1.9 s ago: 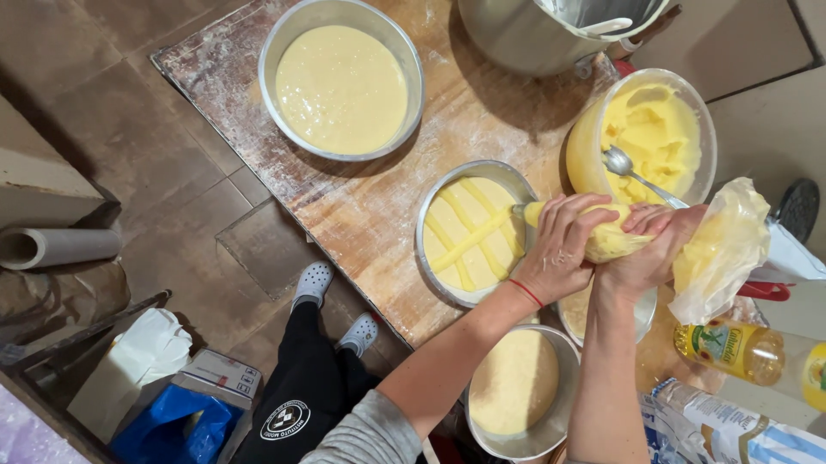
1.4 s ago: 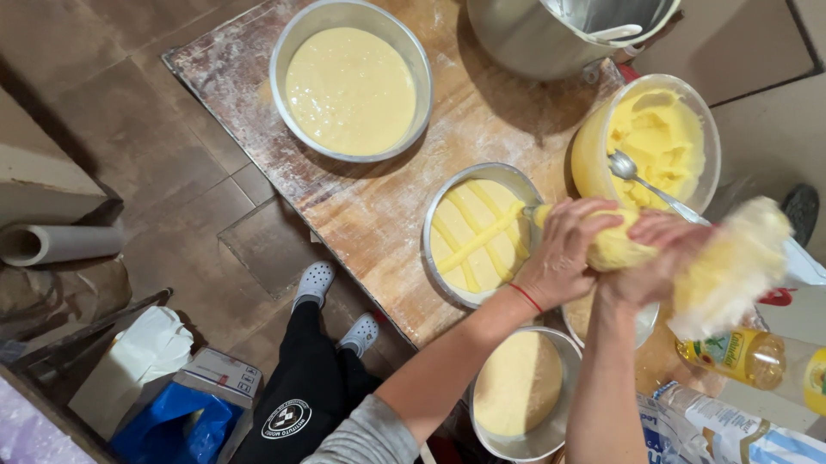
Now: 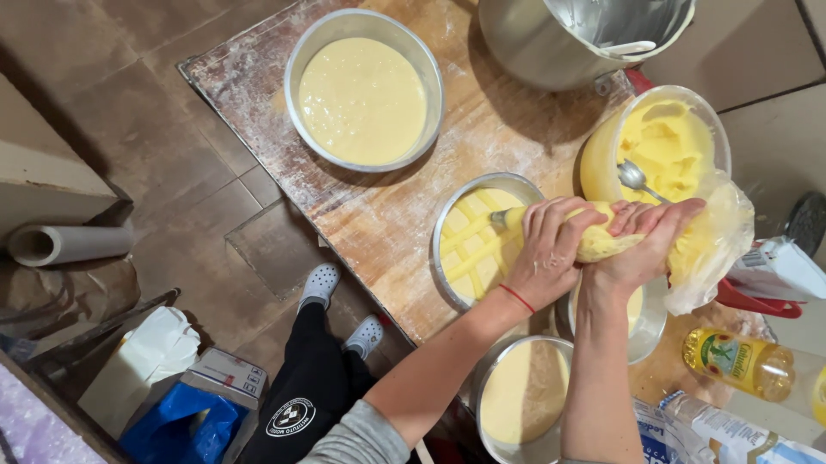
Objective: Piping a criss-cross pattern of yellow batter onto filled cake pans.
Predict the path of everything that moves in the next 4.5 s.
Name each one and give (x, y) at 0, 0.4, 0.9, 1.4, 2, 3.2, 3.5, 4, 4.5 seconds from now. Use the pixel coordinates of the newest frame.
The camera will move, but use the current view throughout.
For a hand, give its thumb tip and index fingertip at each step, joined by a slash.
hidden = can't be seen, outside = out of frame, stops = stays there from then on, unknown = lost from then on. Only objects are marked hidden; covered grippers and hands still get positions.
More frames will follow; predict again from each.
clear piping bag of yellow batter: (619, 232) (632, 227) (664, 268) (601, 299) (634, 292) (641, 212) (533, 126) (443, 79) (449, 81)
left hand: (584, 247)/(599, 213) (603, 241)/(616, 205) (630, 279)/(653, 251) (570, 317)/(583, 283) (604, 308)/(621, 275) (599, 254)/(605, 174) (482, 133)/(497, 71) (415, 82)/(427, 35) (422, 91)/(434, 44)
right hand: (698, 206)/(654, 230) (696, 205)/(668, 210) (787, 286)/(710, 283) (685, 270)/(637, 300) (717, 273)/(667, 299) (699, 260)/(628, 220) (661, 109)/(576, 154) (543, 66)/(483, 99) (544, 56)/(489, 95)

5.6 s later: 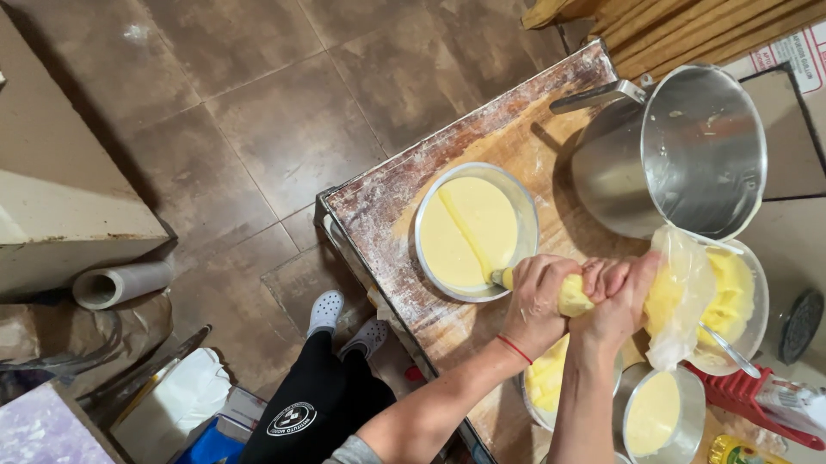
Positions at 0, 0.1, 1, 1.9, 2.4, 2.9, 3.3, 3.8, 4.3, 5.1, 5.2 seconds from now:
clear piping bag of yellow batter: (596, 291) (601, 289) (577, 230) (612, 282) (620, 282) (541, 243) (546, 255) (581, 291) (592, 293) (554, 265) (561, 266)
left hand: (578, 297)/(579, 269) (579, 291)/(577, 263) (552, 229)/(570, 204) (597, 287)/(598, 263) (592, 288)/(595, 248) (518, 239)/(529, 216) (517, 254)/(539, 229) (562, 289)/(561, 274) (570, 292)/(567, 270) (538, 263)/(540, 243) (547, 261)/(546, 244)
right hand: (664, 260)/(623, 292) (664, 256)/(624, 290) (663, 216)/(613, 241) (683, 262)/(640, 288) (693, 301)/(632, 281) (631, 232)/(579, 258) (637, 236)/(586, 266) (666, 261)/(618, 295) (680, 261)/(631, 297) (637, 234)/(594, 266) (648, 236)/(603, 268)

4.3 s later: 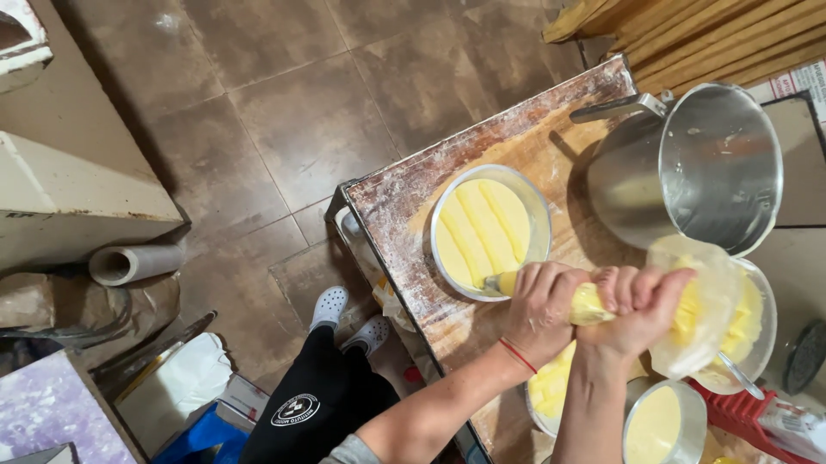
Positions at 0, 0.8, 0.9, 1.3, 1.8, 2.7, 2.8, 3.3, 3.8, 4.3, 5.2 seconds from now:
clear piping bag of yellow batter: (604, 300) (567, 270) (574, 271) (609, 266) (626, 255) (556, 255) (554, 255) (584, 247) (610, 237) (624, 244) (584, 299)
left hand: (582, 298)/(580, 275) (551, 267)/(555, 248) (561, 266)/(561, 249) (588, 261)/(599, 242) (603, 254)/(614, 233) (536, 245)/(549, 228) (538, 242)/(541, 231) (565, 239)/(570, 225) (591, 230)/(598, 219) (593, 234)/(608, 222) (558, 298)/(572, 271)
right hand: (694, 273)/(643, 306) (651, 245)/(606, 274) (662, 248)/(615, 276) (707, 254)/(651, 276) (715, 251)/(663, 268) (640, 232)/(594, 262) (637, 231)/(593, 260) (675, 234)/(622, 256) (704, 231)/(649, 250) (727, 242)/(666, 264) (680, 285)/(627, 302)

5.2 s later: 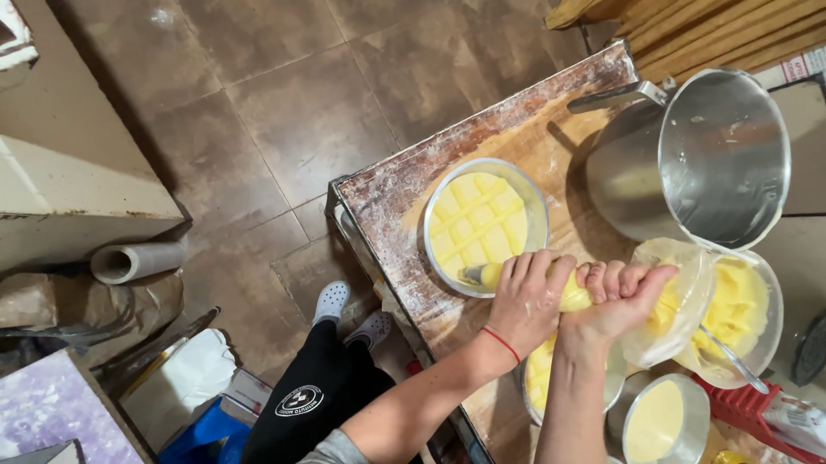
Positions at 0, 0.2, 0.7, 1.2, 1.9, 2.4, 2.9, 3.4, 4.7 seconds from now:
clear piping bag of yellow batter: (586, 291) (578, 287) (590, 287) (622, 281) (646, 312) outside outside outside outside
left hand: (559, 290)/(572, 264) (548, 288)/(563, 261) (562, 284)/(570, 264) (609, 279)/(608, 258) (616, 304)/(637, 278) outside outside outside outside
right hand: (684, 276)/(630, 294) (670, 264)/(619, 291) (684, 271)/(630, 291) (724, 281)/(665, 293) (754, 348)/(674, 345) outside outside outside outside

